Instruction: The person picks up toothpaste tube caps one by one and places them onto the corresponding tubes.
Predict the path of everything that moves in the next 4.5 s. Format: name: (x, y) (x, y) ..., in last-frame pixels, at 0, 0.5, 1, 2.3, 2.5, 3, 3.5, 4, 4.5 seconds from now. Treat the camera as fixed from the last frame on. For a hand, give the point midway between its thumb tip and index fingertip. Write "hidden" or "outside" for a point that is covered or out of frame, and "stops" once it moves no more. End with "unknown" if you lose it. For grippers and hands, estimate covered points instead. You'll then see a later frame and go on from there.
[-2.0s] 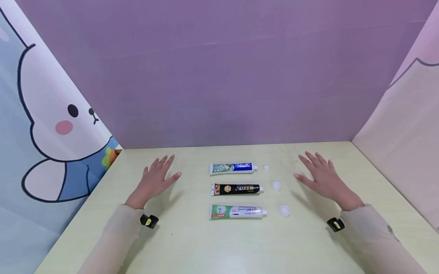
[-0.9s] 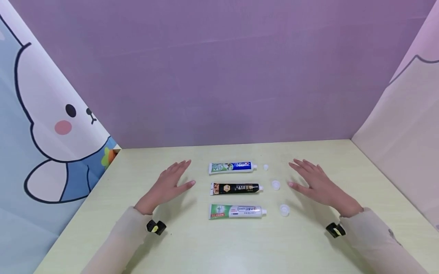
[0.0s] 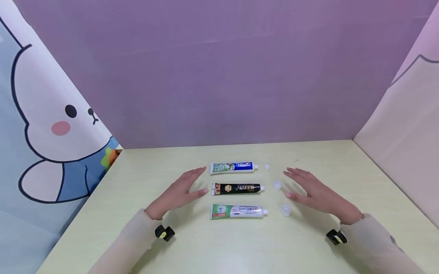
right hand: (285, 184) (285, 191) (284, 196) (285, 209) (285, 210) (284, 209) (284, 210) stops

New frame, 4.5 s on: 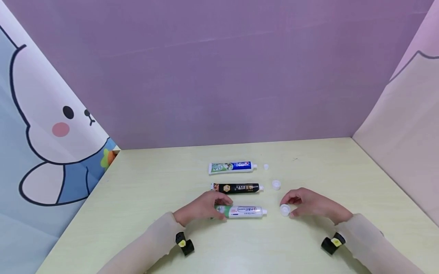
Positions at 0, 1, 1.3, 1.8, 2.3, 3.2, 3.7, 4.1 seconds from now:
green and white toothpaste tube: (238, 212) (238, 212) (239, 211) (238, 210) (238, 210) (237, 201) (236, 192) hidden
white toothpaste cap: (285, 209) (285, 208) (285, 207) (286, 207) (286, 206) (283, 198) (280, 192) hidden
left hand: (229, 212) (228, 214) (227, 215) (226, 213) (227, 214) (226, 204) (224, 196) unknown
right hand: (284, 212) (283, 212) (284, 211) (286, 210) (287, 209) (283, 202) (280, 195) unknown

